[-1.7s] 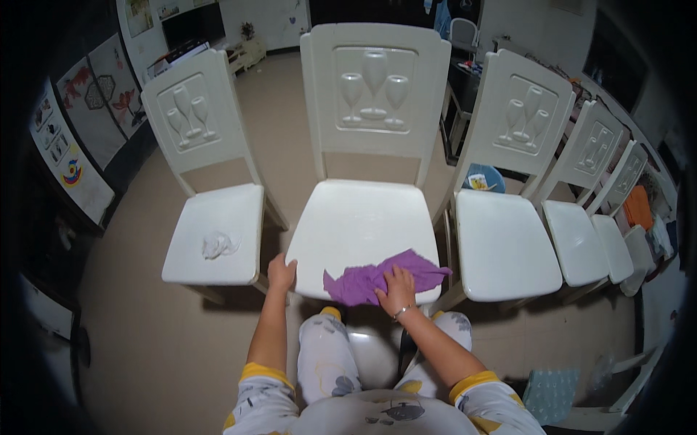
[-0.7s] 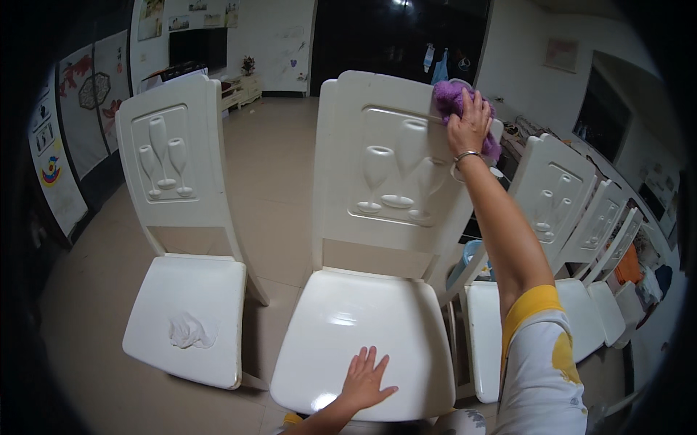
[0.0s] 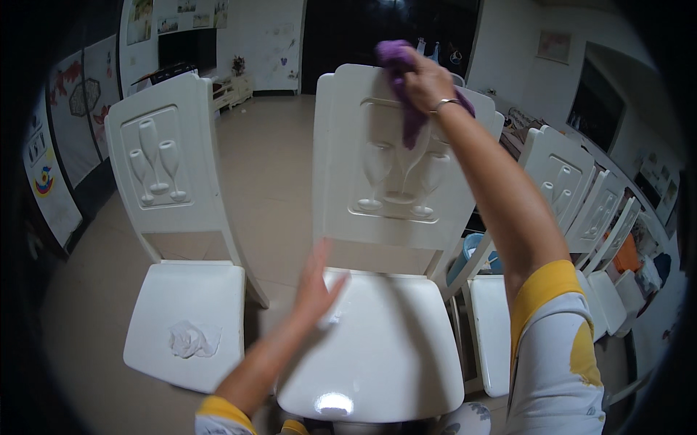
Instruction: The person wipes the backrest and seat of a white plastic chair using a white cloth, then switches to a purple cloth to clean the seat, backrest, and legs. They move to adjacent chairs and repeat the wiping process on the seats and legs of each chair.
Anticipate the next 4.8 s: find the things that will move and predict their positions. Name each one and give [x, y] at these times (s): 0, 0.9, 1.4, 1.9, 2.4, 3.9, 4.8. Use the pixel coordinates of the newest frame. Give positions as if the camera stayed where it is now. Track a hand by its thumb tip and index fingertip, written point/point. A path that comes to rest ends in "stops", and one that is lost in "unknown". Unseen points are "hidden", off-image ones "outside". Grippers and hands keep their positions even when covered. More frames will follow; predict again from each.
purple cloth: [405, 82] [335, 96] [476, 119] [435, 233] [467, 108] [396, 84] [366, 101]
left hand: [346, 277]/[328, 240] [303, 112]/[314, 115] [297, 116]/[304, 120] [302, 116]/[308, 120] [302, 119]/[309, 120] [280, 118]/[320, 123] [294, 122]/[314, 127]
right hand: [411, 71]/[402, 51] [348, 68]/[358, 62] [485, 96]/[488, 95] [452, 230]/[470, 215] [457, 102]/[468, 87] [353, 95]/[337, 74] [352, 119]/[336, 102]

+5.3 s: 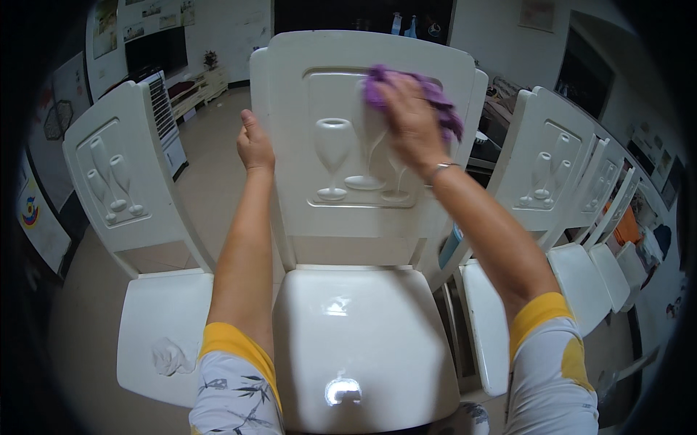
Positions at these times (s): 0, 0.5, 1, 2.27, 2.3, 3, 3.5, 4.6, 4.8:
purple cloth: [416, 96] [388, 102] [386, 136] [370, 194] [374, 195] [372, 213] [410, 271] [365, 209] [367, 188]
right hand: [394, 111]/[381, 85] [379, 119]/[364, 100] [386, 162]/[370, 145] [382, 190]/[372, 171] [381, 178]/[375, 159] [377, 185]/[380, 177] [402, 242]/[404, 249] [370, 205]/[369, 179] [365, 190]/[369, 162]

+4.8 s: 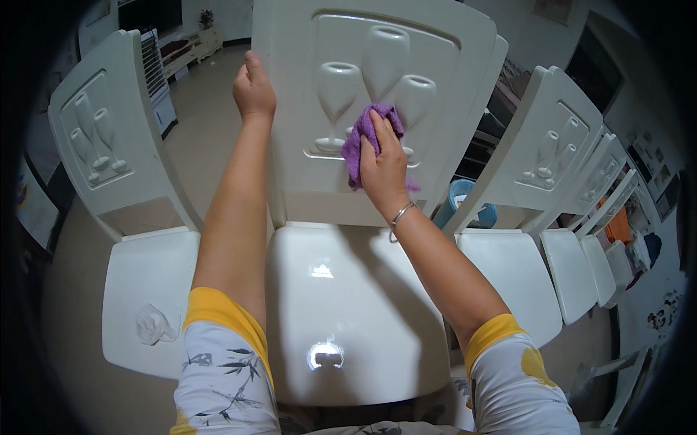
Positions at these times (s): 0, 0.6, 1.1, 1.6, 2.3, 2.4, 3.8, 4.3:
purple cloth: [368, 144] [398, 125] [321, 174] [408, 182] [302, 226] [300, 231] [311, 226] [311, 225]
left hand: [251, 52]/[265, 68] [251, 49]/[265, 74] [247, 48]/[263, 70] [240, 51]/[254, 63] [246, 56]/[248, 68] [246, 55]/[249, 68] [251, 48]/[261, 65] [244, 49]/[255, 65]
right hand: [366, 145]/[372, 116] [376, 145]/[372, 112] [315, 202]/[299, 187] [409, 204]/[384, 194] [286, 228]/[287, 220] [287, 230]/[285, 220] [295, 216]/[301, 212] [297, 198]/[305, 198]

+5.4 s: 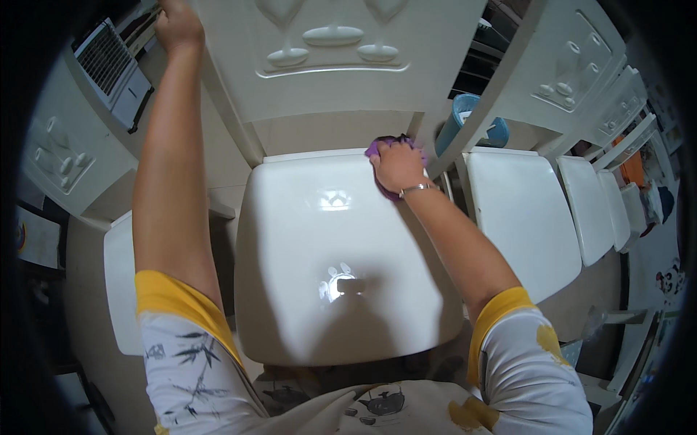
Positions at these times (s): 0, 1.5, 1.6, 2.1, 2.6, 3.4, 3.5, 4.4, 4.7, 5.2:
purple cloth: [390, 158] [401, 300] [401, 299] [411, 210] [402, 125] [462, 166] [450, 168] [422, 276] [428, 256] [446, 182]
white chair with goblet carving: [338, 163] [352, 194] [353, 194] [355, 161] [350, 117] [347, 117] [352, 118] [367, 135] [369, 130] [373, 128]
left hand: outside/[176, 1] [326, 325]/[341, 307] [329, 327]/[343, 307] [322, 254]/[338, 225] [316, 162]/[321, 135] [329, 154]/[323, 129] [333, 151]/[324, 128] [326, 161]/[326, 137] [321, 151]/[321, 129] [335, 157]/[326, 133]
right hand: [374, 157]/[383, 149] [411, 317]/[402, 306] [413, 318]/[404, 308] [430, 234]/[420, 212] [408, 135]/[419, 123] [459, 180]/[471, 160] [444, 191]/[456, 172] [418, 275]/[431, 265] [422, 256]/[437, 242] [436, 182]/[470, 161]

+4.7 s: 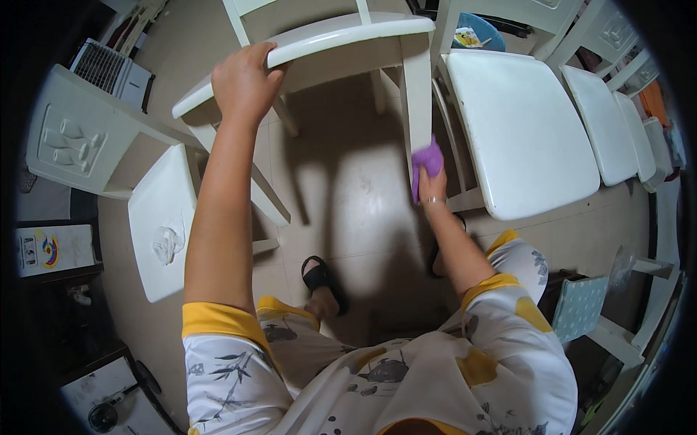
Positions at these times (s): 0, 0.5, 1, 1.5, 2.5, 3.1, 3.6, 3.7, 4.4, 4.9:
purple cloth: [426, 164] [417, 78] [421, 189] [422, 80] [431, 147] [415, 78] [378, 65] [316, 85] [313, 76] [331, 40]
white chair with goblet carving: [316, 39] [317, 36] [313, 40] [311, 42] [294, 51] [296, 31] [294, 26] [291, 26] [278, 32] [278, 35]
left hand: [277, 66]/[273, 48] [288, 67]/[277, 51] [287, 70]/[274, 52] [293, 59]/[277, 46] [292, 60]/[277, 51] [277, 55]/[278, 46] [275, 46]/[274, 40] [278, 51]/[276, 43] [317, 92]/[278, 33] [368, 70]/[345, 24]
right hand: [419, 164]/[434, 149] [405, 78]/[439, 55] [409, 195]/[436, 177] [401, 87]/[443, 70] [409, 146]/[442, 135] [366, 62]/[411, 46] [369, 85]/[382, 44] [318, 115]/[310, 80] outside/[317, 14] [377, 25]/[380, 30]

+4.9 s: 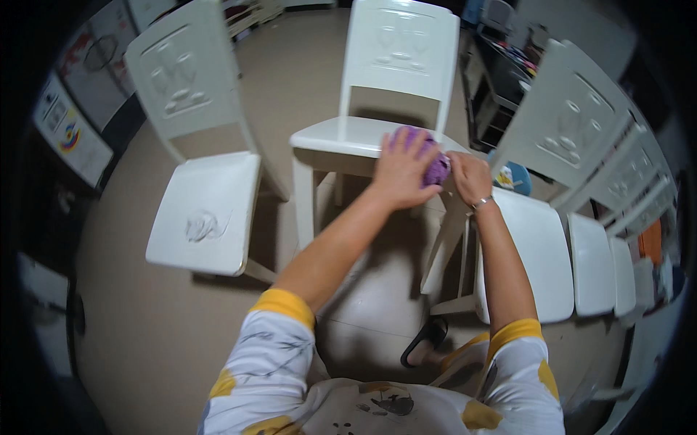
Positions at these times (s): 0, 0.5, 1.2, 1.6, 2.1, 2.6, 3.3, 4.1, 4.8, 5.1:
purple cloth: [423, 154] [341, 144] [324, 138] [324, 140] [307, 137] [301, 210] [290, 191] [304, 158] [302, 151] [305, 228]
white chair with goblet carving: [387, 128] [381, 135] [378, 126] [378, 125] [373, 126] [375, 123] [382, 131] [401, 134] [397, 137] [387, 135]
left hand: [436, 185]/[436, 148] [340, 155]/[348, 133] [341, 162]/[331, 142] [339, 159]/[338, 154] [325, 154]/[318, 139] [313, 209]/[296, 200] [296, 196]/[301, 194] [311, 159]/[274, 138] [313, 154]/[277, 134] [315, 226]/[283, 216]
right hand: [453, 156]/[451, 158] [439, 166]/[450, 155] [436, 142]/[440, 135] [437, 138]/[441, 132] [439, 140]/[443, 134] [437, 139]/[443, 132] [439, 144]/[441, 136] [433, 147]/[440, 144] [433, 142]/[437, 135] [432, 140]/[441, 137]

